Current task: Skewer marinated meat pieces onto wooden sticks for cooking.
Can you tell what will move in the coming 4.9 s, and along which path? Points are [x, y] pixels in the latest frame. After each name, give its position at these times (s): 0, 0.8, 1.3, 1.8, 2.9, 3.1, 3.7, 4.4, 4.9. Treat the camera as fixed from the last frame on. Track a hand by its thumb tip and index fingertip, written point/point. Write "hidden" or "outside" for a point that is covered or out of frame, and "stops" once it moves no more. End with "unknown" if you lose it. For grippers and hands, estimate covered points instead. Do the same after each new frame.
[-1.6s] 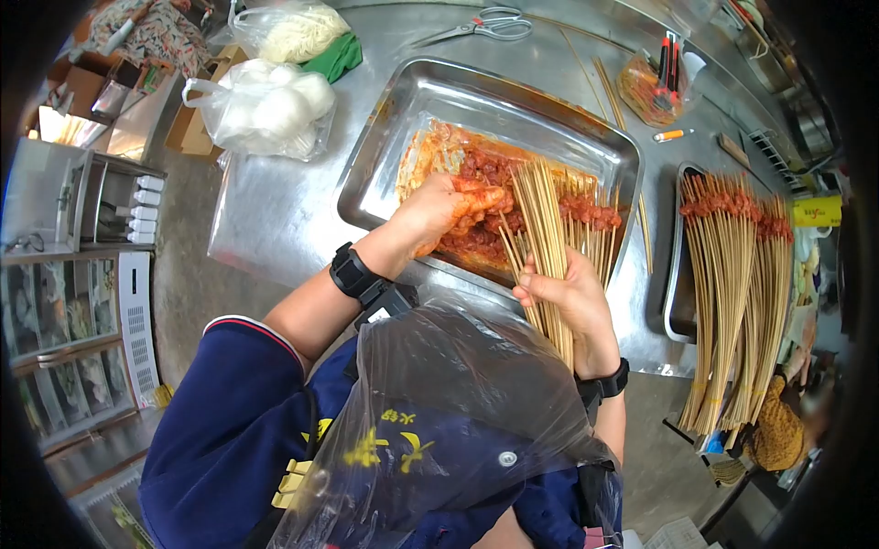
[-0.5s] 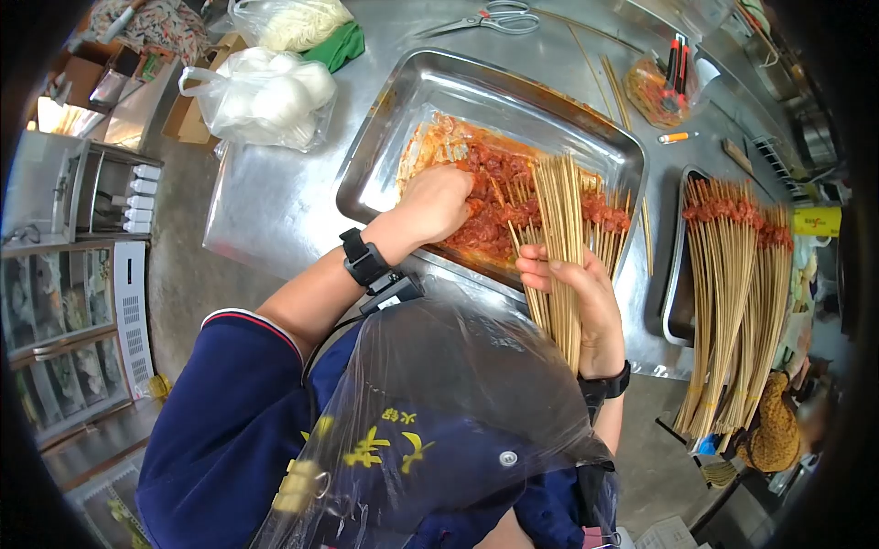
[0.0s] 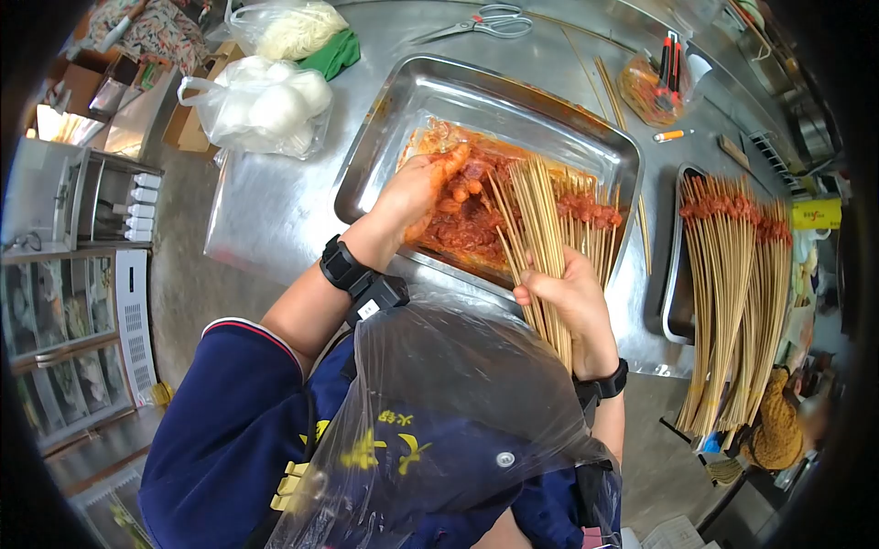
single bamboo skewer: [514, 247] [515, 263] [519, 272] hidden hidden hidden hidden hidden hidden
single bamboo skewer: hidden hidden hidden hidden [514, 260] [513, 257] [520, 280] hidden hidden
marinated meat piece: [468, 172] [488, 193] [500, 214] hidden hidden hidden hidden hidden hidden
marinated meat piece: hidden hidden hidden hidden [484, 174] [486, 178] [504, 214] hidden hidden
left hand: [462, 147]/[477, 168] [486, 183]/[495, 193] [503, 205]/[497, 210] [449, 181]/[454, 171] [475, 159]/[494, 167] [480, 170]/[496, 176] [507, 204]/[513, 216] [444, 202]/[453, 187] [452, 211]/[451, 199]
right hand: [527, 274]/[527, 260] [525, 277]/[528, 258] [530, 274]/[531, 255] [543, 268]/[537, 250] [524, 278]/[524, 262] [523, 278]/[524, 262] [528, 276]/[531, 258] [552, 271]/[541, 253] [547, 272]/[536, 254]

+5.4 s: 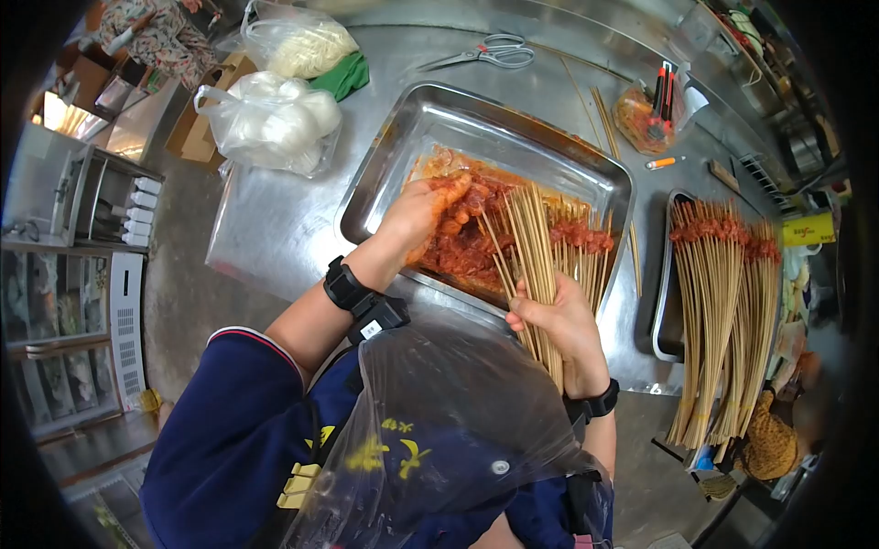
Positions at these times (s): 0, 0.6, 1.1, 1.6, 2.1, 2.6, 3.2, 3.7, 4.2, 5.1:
bundle of bare bamboo skewers: [538, 277] [539, 279] [542, 276] [544, 279] [602, 311] [626, 322] [617, 325] [618, 327] [610, 328] [599, 319]
pile of red marinated meat: [464, 240] [464, 240] [464, 240] [464, 240] [474, 248] [480, 258] [458, 245] [442, 239] [432, 233] [429, 232]
marinated meat piece: [472, 195] [482, 211] [498, 237] [500, 238] hidden hidden hidden hidden hidden hidden
left hand: [465, 178]/[480, 191] [474, 199]/[487, 199] [494, 231]/[505, 233] [496, 218]/[501, 222] [468, 210]/[469, 201] [494, 226]/[495, 216] [455, 202]/[456, 197] [496, 277]/[499, 266] [437, 246]/[436, 243] [441, 189]/[436, 186]
right hand: [517, 300]/[521, 286] [519, 297]/[522, 284] [519, 294]/[523, 282] [531, 289]/[525, 275] [616, 289]/[606, 270] [643, 301]/[642, 284] [634, 305]/[629, 283] [633, 307]/[629, 286] [627, 305]/[622, 284] [610, 302]/[601, 282]

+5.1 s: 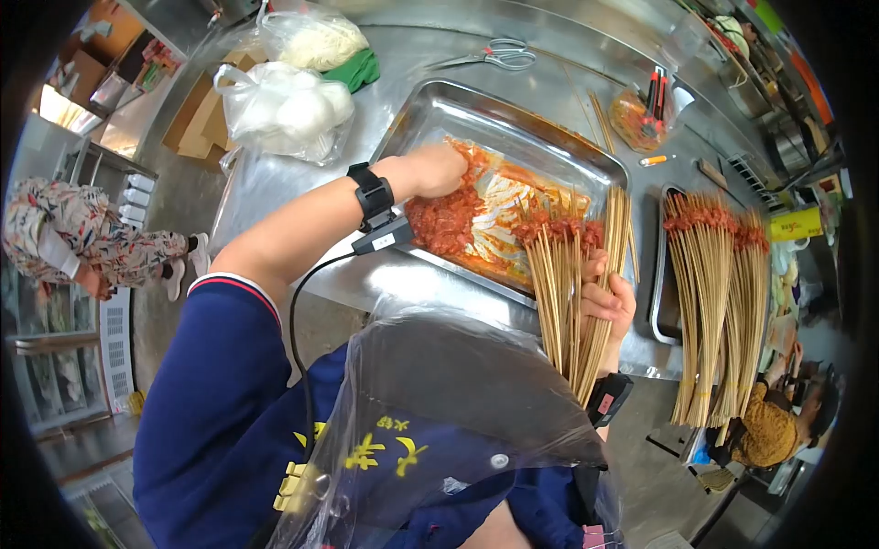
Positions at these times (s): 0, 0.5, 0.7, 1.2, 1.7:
left hand: [452, 177]/[447, 175] [459, 186]/[458, 181] [473, 177]/[482, 172] [455, 185]/[466, 187] [499, 263]/[498, 257]
right hand: [617, 276]/[607, 258] [613, 278]/[602, 258] [611, 277]/[601, 258] [606, 274]/[594, 256] [492, 272]/[482, 253]

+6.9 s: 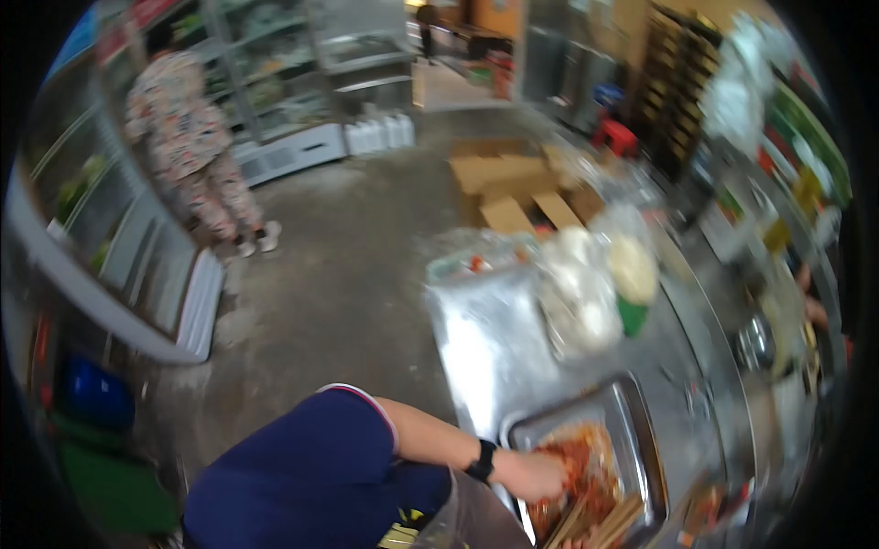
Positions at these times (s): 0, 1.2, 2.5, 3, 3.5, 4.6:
bundle of bare bamboo skewers: hidden [594, 547] hidden [578, 524] outside outside
pile of red marinated meat: [566, 467] [583, 466] hidden hidden [582, 478] [582, 478]
left hand: [540, 497]/[544, 490] [560, 491]/[571, 485] [618, 477]/[599, 468] [612, 478]/[600, 474] [607, 467]/[596, 464] [595, 473]/[582, 467]
right hand: [596, 541]/[602, 533] [592, 544]/[590, 536] [551, 541]/[560, 527] [557, 540]/[559, 533] [675, 547]/[677, 538] [714, 502]/[715, 500]

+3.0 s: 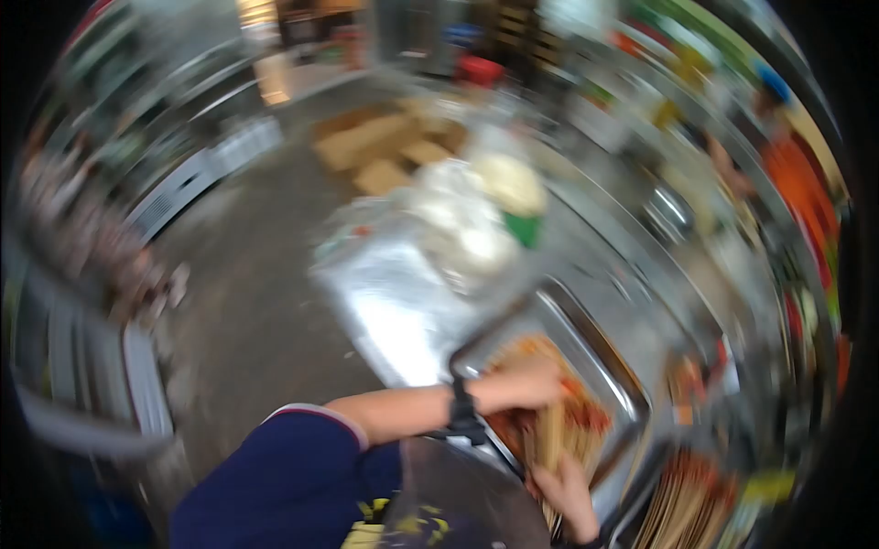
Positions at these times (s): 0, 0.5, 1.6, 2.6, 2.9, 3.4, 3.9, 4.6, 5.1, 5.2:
bundle of bare bamboo skewers: [549, 446] [565, 490] [559, 481] hidden hidden hidden hidden [559, 490] [553, 486] [554, 482]
left hand: [563, 391]/[550, 391] [555, 381]/[543, 382] [543, 391]/[529, 390] [545, 395]/[537, 394] [547, 395]/[538, 393] [549, 394]/[538, 394] [551, 393]/[539, 394] [552, 390]/[535, 391] [539, 388]/[536, 386] [538, 389]/[534, 387]
right hand: [536, 470]/[536, 461] [666, 437]/[665, 427] [693, 376]/[694, 373] [677, 339]/[680, 339] [679, 343]/[682, 344] [688, 359]/[690, 361] [705, 366]/[709, 371] [743, 361]/[740, 353] [700, 370]/[702, 367] [696, 366]/[699, 365]

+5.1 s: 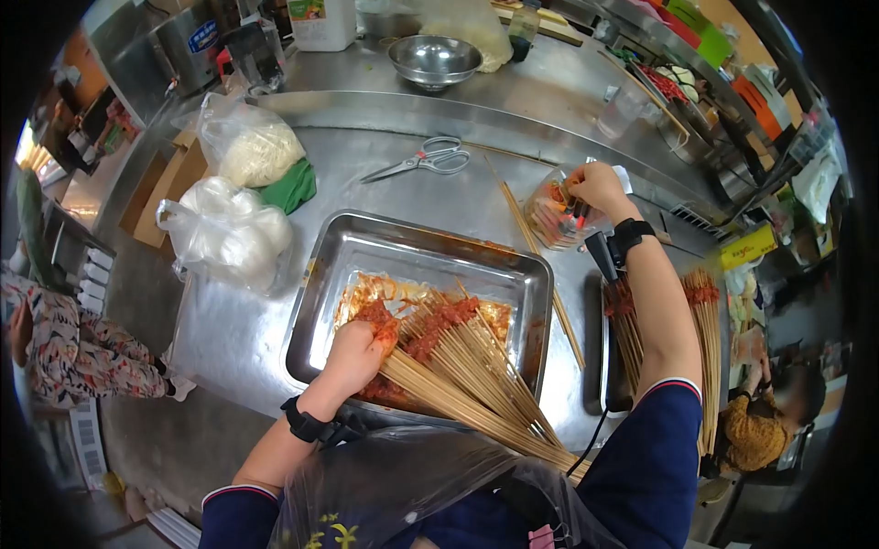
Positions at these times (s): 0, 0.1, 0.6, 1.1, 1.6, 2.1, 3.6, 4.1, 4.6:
bundle of bare bamboo skewers: [477, 416] [476, 411] [441, 392] [446, 397] [451, 405] hidden hidden hidden [474, 409]
clear bag of rubber bands: [558, 214] [557, 212] [560, 214] [531, 248] [531, 248] [531, 248] [559, 222] stops
left hand: [383, 336]/[383, 333] [383, 337]/[383, 334] [394, 331]/[383, 346] [392, 334]/[381, 346] [389, 341]/[381, 349] [395, 337]/[381, 350] [393, 338]/[381, 351] [394, 335]/[381, 351] [390, 336]/[386, 337]
right hand: [573, 190]/[575, 185] [567, 188]/[570, 184] [562, 188]/[565, 186] [443, 154]/[410, 126] outside/[239, 53] outside/[330, 43] [560, 217]/[568, 204] [559, 209]/[563, 203] [561, 216]/[562, 213]

